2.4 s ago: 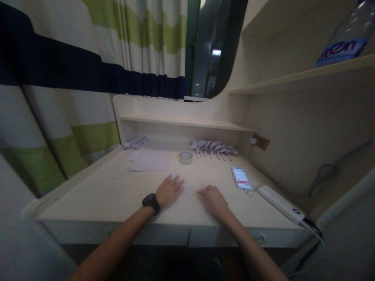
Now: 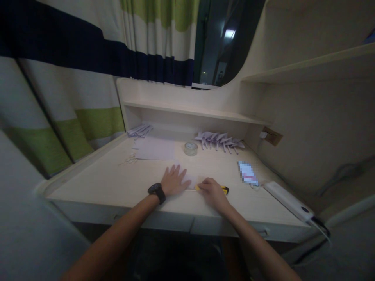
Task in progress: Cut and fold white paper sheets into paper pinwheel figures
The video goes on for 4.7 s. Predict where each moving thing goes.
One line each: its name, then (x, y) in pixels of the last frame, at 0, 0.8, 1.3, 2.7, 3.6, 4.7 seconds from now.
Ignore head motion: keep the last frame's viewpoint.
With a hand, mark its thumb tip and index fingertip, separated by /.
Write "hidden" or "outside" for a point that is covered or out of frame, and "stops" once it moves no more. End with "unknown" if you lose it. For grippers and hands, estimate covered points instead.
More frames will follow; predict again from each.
left hand: (191, 182)/(186, 170) (179, 184)/(180, 176) unknown
right hand: (200, 189)/(197, 189) (203, 189)/(199, 188) (208, 184)/(204, 180) (201, 184)/(200, 184) (201, 187)/(200, 187) (199, 187)/(198, 188)

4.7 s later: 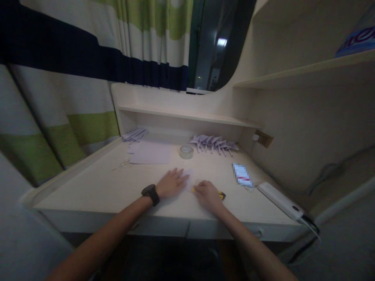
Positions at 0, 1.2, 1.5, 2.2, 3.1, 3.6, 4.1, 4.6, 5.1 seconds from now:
yellow utility knife: (204, 192) (202, 189) (204, 186) (212, 169) stops
white paper folded into a triangle: (185, 181) (184, 183) (180, 177) (183, 178) (188, 176) (193, 173) (191, 170) (188, 170) (187, 171)
white paper strip: hidden hidden hidden hidden hidden hidden (193, 193) (191, 208) (189, 201)
left hand: (187, 185)/(189, 177) (183, 185)/(186, 177) (177, 175)/(177, 169) (179, 186)/(180, 181) (182, 183)/(187, 179) (183, 182)/(180, 167) (186, 207)/(190, 193) (182, 222)/(190, 209) (180, 208)/(186, 198)
right hand: (194, 190)/(194, 191) (195, 194)/(192, 191) (203, 191)/(203, 190) (207, 167)/(212, 169) (191, 166)/(194, 161) (203, 157)/(204, 163) (202, 159)/(202, 159) (197, 163)/(199, 158) (192, 167)/(190, 166)

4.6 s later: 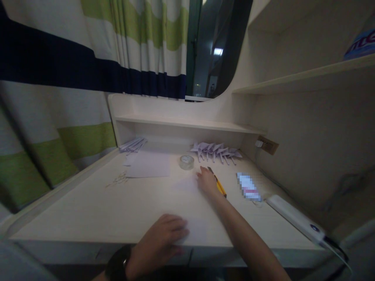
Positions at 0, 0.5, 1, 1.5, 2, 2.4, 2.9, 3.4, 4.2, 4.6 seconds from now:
white paper strip: (193, 232) (191, 222) (179, 205) (185, 176) (192, 172) (191, 188) (187, 178) (189, 179) stops
left hand: (184, 251)/(192, 234) (181, 231)/(187, 219) (174, 217)/(176, 197) (177, 169)/(178, 170) (186, 175)/(186, 173) (187, 179)/(186, 180) (181, 170)/(181, 168) (183, 172)/(183, 172) (184, 175)/(185, 174) (186, 177)/(187, 175)
right hand: (199, 174)/(200, 169) (194, 180)/(191, 178) (184, 216)/(182, 199) (194, 172)/(195, 172) (199, 169)/(199, 174) (193, 177)/(192, 179) (195, 176)/(196, 178) (197, 173)/(196, 173) (197, 178)/(193, 174) (197, 180)/(194, 174)

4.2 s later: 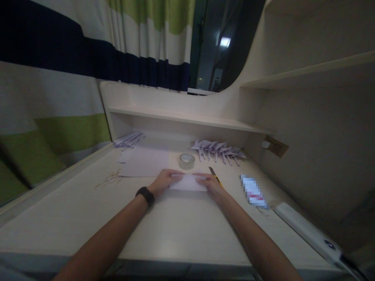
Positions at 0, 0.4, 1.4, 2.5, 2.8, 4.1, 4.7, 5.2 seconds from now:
left hand: (183, 177)/(185, 175) (185, 180)/(187, 177) (185, 176)/(187, 183) (187, 183)/(190, 178) (187, 183)/(190, 179) (188, 184)/(190, 183) stops
right hand: (197, 181)/(194, 175) (197, 183)/(194, 176) (195, 181)/(193, 179) (197, 183)/(195, 178) (197, 184)/(194, 176) (194, 185)/(193, 182) stops

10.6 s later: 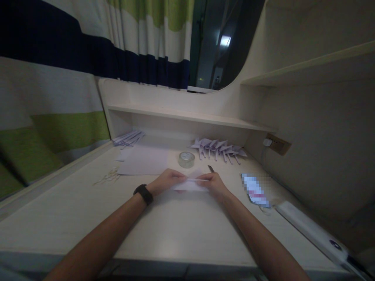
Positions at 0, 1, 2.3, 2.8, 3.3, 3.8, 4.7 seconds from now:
left hand: (188, 179)/(187, 185) (187, 179)/(188, 179) (189, 180)/(186, 185) (188, 180)/(184, 188) (186, 180)/(185, 184) (185, 178)/(182, 186) (185, 179)/(187, 176)

